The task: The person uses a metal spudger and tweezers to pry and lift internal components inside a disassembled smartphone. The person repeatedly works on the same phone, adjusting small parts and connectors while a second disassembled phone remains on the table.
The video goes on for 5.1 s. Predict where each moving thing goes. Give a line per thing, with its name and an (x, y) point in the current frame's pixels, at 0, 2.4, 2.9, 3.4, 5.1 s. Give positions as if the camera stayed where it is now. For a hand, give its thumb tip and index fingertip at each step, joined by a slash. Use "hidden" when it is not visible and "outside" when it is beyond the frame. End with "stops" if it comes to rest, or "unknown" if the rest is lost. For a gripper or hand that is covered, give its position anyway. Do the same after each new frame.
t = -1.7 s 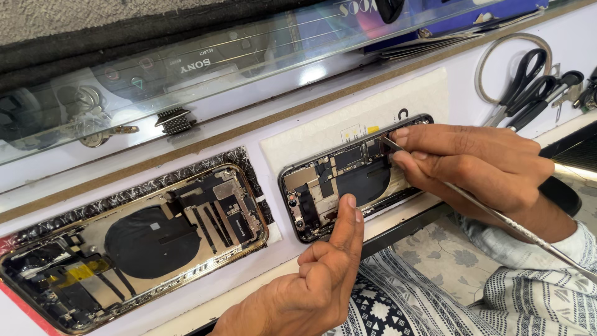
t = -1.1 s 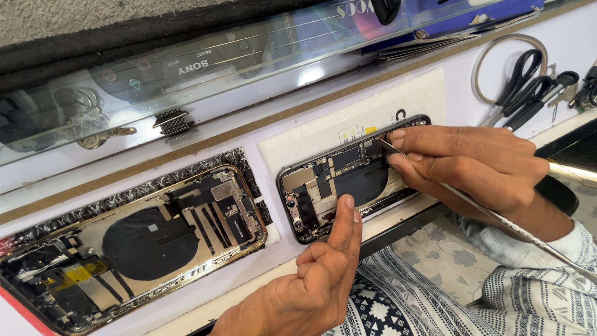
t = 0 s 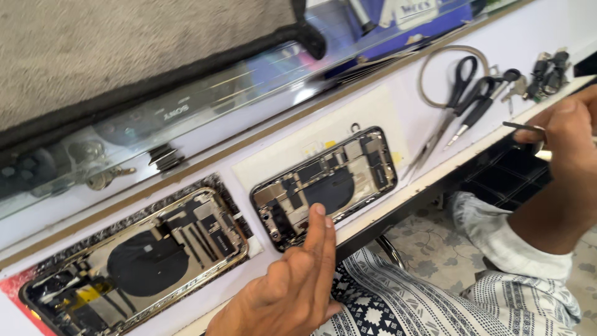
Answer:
flat metal spudger: (530, 128) (434, 138) stops
curved metal tweezers: hidden hidden (502, 98) (478, 146) hidden
left hand: (340, 296)/(321, 223) (335, 303)/(313, 230) (334, 298)/(315, 230) (337, 295)/(316, 231) (338, 298)/(319, 235)

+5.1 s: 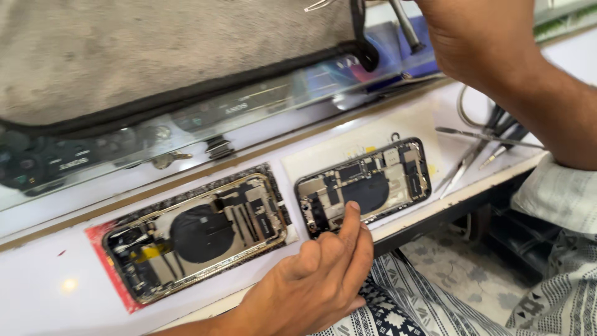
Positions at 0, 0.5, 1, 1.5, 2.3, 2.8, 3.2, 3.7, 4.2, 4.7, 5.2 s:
curved metal tweezers: hidden hidden outside (342, 7) (548, 108) (578, 127) (594, 129) (404, 169) (354, 164) (347, 147) (355, 148)
left hand: (362, 292)/(351, 225) (355, 280)/(347, 231) (356, 273)/(350, 230) (365, 287)/(350, 228) (362, 289)/(348, 223) (368, 283)/(352, 221) (366, 282)/(351, 222) (369, 272)/(354, 214) (362, 250)/(355, 216) (346, 242)/(360, 218) (353, 248)/(367, 229)

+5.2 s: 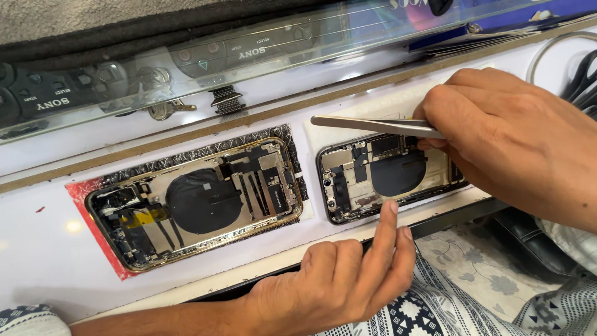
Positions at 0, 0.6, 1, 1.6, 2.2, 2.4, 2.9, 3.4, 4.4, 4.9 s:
curved metal tweezers: (382, 125) (390, 130) (413, 117) (430, 117) (417, 99) (417, 98) (424, 95) (415, 93) outside outside
left hand: (368, 244)/(388, 224) (361, 236)/(378, 215) (356, 235)/(373, 214) (358, 235)/(375, 212) (357, 232)/(376, 212) (357, 232)/(376, 212) (358, 230)/(373, 211) (357, 229)/(374, 211) (355, 226)/(373, 209) (345, 234)/(375, 210)
right hand: (443, 142)/(442, 127) (449, 153)/(439, 136) (426, 157)/(437, 138) (436, 151)/(441, 129) (451, 151)/(438, 132) (441, 149)/(440, 132) (428, 146)/(448, 125) (440, 147)/(440, 126) (497, 127)/(497, 105) outside

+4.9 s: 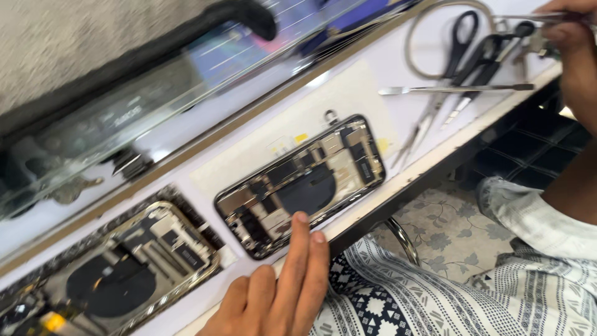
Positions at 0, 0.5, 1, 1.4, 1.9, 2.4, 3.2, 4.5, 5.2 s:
curved metal tweezers: (541, 18) (532, 20) (503, 1) stops
black precision screwdriver: (483, 77) (483, 77) (483, 77) (483, 77) (490, 78) (560, 65) (434, 155) (419, 144) (409, 153)
left hand: (281, 265)/(304, 233) (293, 262)/(307, 231) (290, 258)/(309, 226) (281, 258)/(309, 225) (291, 252)/(305, 222) (287, 255)/(305, 225) (292, 253)/(307, 224) stops
right hand: (549, 30)/(538, 36) (552, 22)/(536, 26) (533, 20)/(515, 24) (525, 42)/(504, 43) (497, 77)/(490, 56) (509, 87)/(501, 72) (451, 196)/(429, 173) (406, 174)/(379, 138) (394, 191)/(382, 155)

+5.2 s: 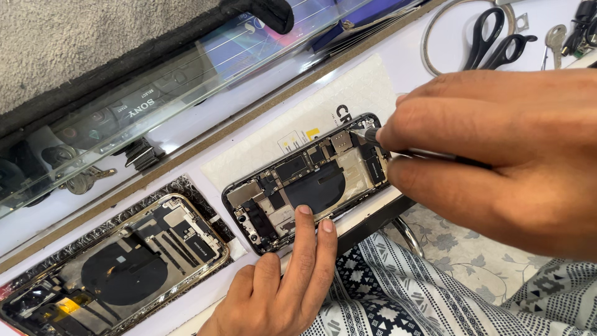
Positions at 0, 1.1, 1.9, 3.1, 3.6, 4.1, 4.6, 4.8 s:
black precision screwdriver: (429, 151) (428, 145) (432, 149) outside outside (357, 75) (427, 189) (421, 192)
left hand: (298, 247)/(317, 221) (300, 246)/(316, 220) (302, 249)/(316, 222) (334, 309)/(324, 255) (161, 83)/(80, 10) outside/(11, 4) outside (37, 120)/(25, 111)
right hand: (408, 190)/(396, 153) (422, 185)/(399, 142) (452, 188)/(418, 161) (424, 56)/(411, 34) (419, 24)/(408, 1) (464, 69)/(451, 40) (447, 180)/(427, 165) (446, 181)/(425, 167)

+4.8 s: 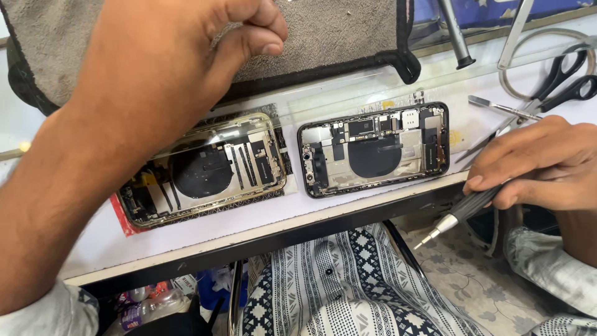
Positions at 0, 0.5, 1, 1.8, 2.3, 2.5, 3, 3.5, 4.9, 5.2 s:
black precision screwdriver: (476, 202) (473, 204) (474, 187) (494, 147) (498, 155) (494, 155) (496, 157) (495, 142) (470, 148) (470, 146)
opened black-framed smartphone: (373, 149) (373, 149) (373, 149) (373, 149) (363, 163) (362, 155) (357, 153) (358, 148) stops
left hand: (267, 43)/(261, 37) (276, 26)/(288, 33) (304, 77)/(297, 72) (382, 239)/(367, 205) (340, 212)/(339, 203) (344, 207)/(341, 201) (360, 203)/(367, 182) (365, 201)/(371, 181) (364, 191)/(367, 175) (364, 189)/(368, 174)
right hand: (500, 199)/(484, 181) (497, 201)/(479, 185) (499, 183)/(489, 161) (526, 143)/(518, 140) (532, 151)/(525, 148) (523, 152)/(521, 153) (520, 156)/(519, 150) (551, 154)/(567, 131) (506, 175)/(459, 148) (503, 177)/(455, 145)

